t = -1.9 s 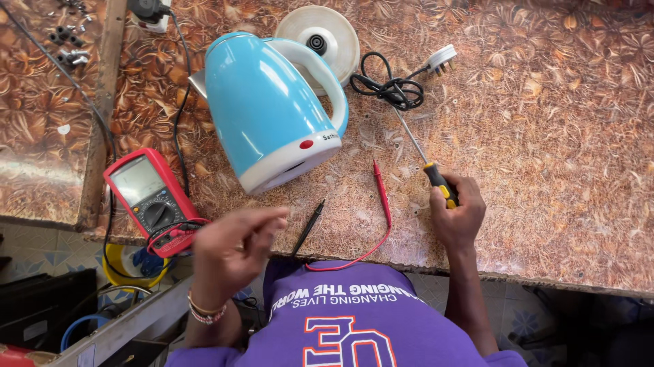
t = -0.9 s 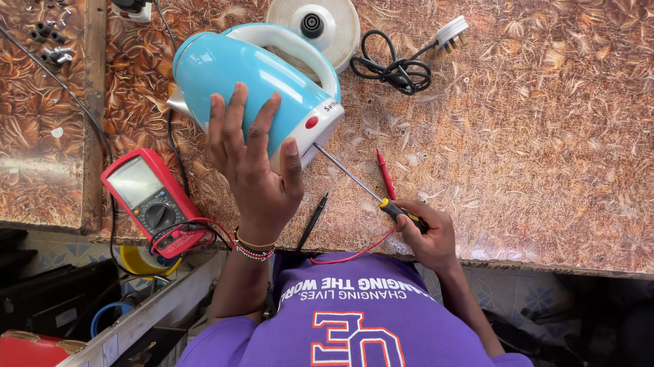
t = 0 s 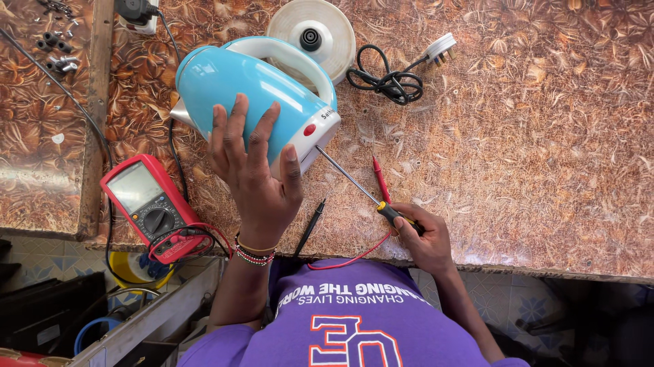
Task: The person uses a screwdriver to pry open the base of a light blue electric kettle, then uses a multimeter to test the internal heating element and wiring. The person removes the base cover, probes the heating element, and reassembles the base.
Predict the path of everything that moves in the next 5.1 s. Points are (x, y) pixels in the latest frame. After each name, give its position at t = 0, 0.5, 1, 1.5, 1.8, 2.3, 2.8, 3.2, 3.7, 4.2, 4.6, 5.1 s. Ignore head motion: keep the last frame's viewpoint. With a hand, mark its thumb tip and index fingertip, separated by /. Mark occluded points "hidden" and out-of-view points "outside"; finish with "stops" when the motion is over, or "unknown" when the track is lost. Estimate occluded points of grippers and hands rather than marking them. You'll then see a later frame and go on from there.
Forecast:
light blue electric kettle: (253, 107) (255, 107) (255, 104) (246, 105) (245, 107) (242, 112) (243, 116) (244, 116) (247, 117) (243, 123) (243, 123) (235, 125)
black and yellow screwdriver: (382, 207) (385, 211) (384, 214) (392, 199) (399, 188) (404, 194) (407, 197) (417, 198) (440, 201) (430, 191) (393, 180) (412, 204)
left hand: (290, 148)/(275, 108) (293, 149)/(281, 111) (294, 147)/(282, 106) (293, 145)/(273, 106) (293, 144)/(272, 106) (299, 148)/(266, 109) (302, 150)/(264, 112) (306, 148)/(267, 109) (315, 149)/(269, 101) (273, 205)/(285, 196) (338, 208)/(342, 186) (264, 142)/(252, 115)
right hand: (396, 219)/(388, 209) (410, 214)/(391, 208) (404, 216)/(392, 197) (465, 184)/(421, 189) (437, 201)/(446, 179) (434, 202)/(450, 177) (464, 188)/(440, 173) (462, 184)/(432, 173) (435, 199)/(451, 178) (458, 178)/(442, 166) (429, 193)/(433, 169) (466, 203)/(464, 178)

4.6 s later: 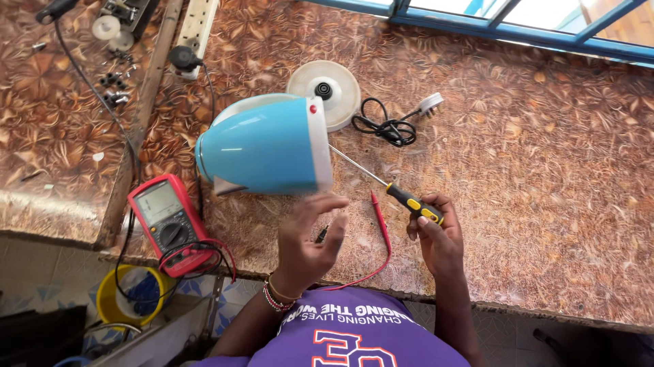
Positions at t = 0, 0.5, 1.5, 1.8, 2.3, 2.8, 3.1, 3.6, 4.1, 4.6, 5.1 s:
black and yellow screwdriver: (389, 188) (407, 204) (404, 199) (418, 195) (421, 188) stops
left hand: (343, 217)/(347, 199) (286, 158)/(277, 138) (311, 192)/(320, 146) (308, 191)/(315, 147) (318, 181)/(319, 148) stops
right hand: (422, 221)/(426, 201) (455, 229)/(453, 208) (438, 233)/(439, 218) (445, 232)/(447, 221) (346, 185)/(347, 175) (330, 164)/(327, 167) (327, 168)/(329, 165) stops

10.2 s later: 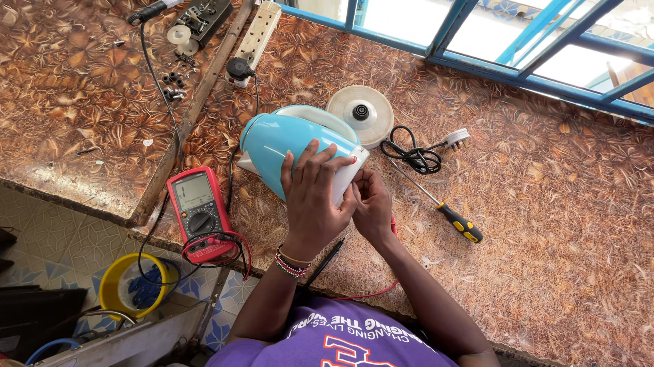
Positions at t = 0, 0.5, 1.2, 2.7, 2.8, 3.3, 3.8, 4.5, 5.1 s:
black and yellow screwdriver: (440, 205) (440, 205) (440, 205) (439, 221) (423, 232) (396, 250) (399, 248) (421, 235) (417, 232)
left hand: (352, 186)/(351, 159) (350, 186)/(350, 159) (351, 186)/(351, 160) (336, 169)/(347, 152) (334, 168)/(346, 153) (338, 172)/(350, 158) (337, 172)/(349, 157) (341, 175)/(351, 158) (335, 172)/(348, 157)
right hand: (351, 183)/(353, 178) (351, 179)/(349, 180) (350, 179)/(349, 180) (446, 244)/(456, 236) (430, 253)/(437, 242) (403, 269)/(406, 251) (409, 267)/(411, 248) (446, 258)/(476, 246) (470, 245)/(455, 230)

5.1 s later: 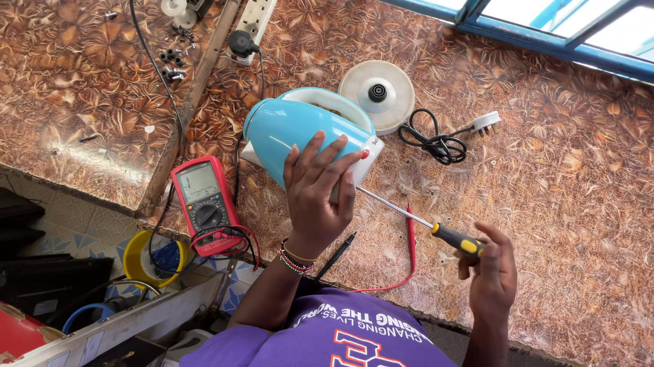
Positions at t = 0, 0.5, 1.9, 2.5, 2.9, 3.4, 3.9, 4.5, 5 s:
black and yellow screwdriver: (435, 228) (438, 229) (441, 234) (439, 233) (453, 237) (462, 241) (469, 245) (475, 248) (429, 231)
left hand: (347, 171)/(363, 153) (349, 173)/(363, 155) (353, 176)/(363, 156) (350, 180)/(362, 158) (350, 182)/(362, 159) (388, 240)/(401, 226) (400, 237)/(393, 202) (388, 258)/(404, 233) (328, 142)/(328, 116)
right hand: (493, 246)/(478, 228) (490, 255)/(486, 235) (496, 260)/(491, 237) (486, 260)/(480, 240) (493, 263)/(501, 249) (504, 266)/(511, 255) (511, 273)/(519, 261) (524, 278)/(529, 263) (468, 250)/(470, 240)

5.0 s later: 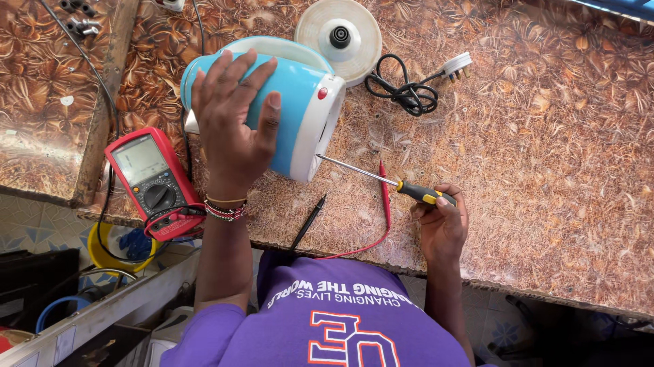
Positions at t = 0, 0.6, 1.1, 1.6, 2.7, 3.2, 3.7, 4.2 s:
light blue electric kettle: (264, 110) (263, 108) (262, 109) (262, 107) (262, 98) stops
left hand: (277, 95)/(274, 64) (275, 95)/(274, 62) (273, 94)/(273, 63) (276, 94)/(275, 62) (335, 135)/(306, 80) (330, 131)/(301, 73) stops
right hand: (440, 201)/(441, 190) (437, 200)/(438, 189) (442, 198)/(439, 190) (432, 219)/(447, 217) (459, 202)/(440, 187) (454, 197)/(451, 183) (466, 192)/(440, 185) (451, 210)/(454, 189)

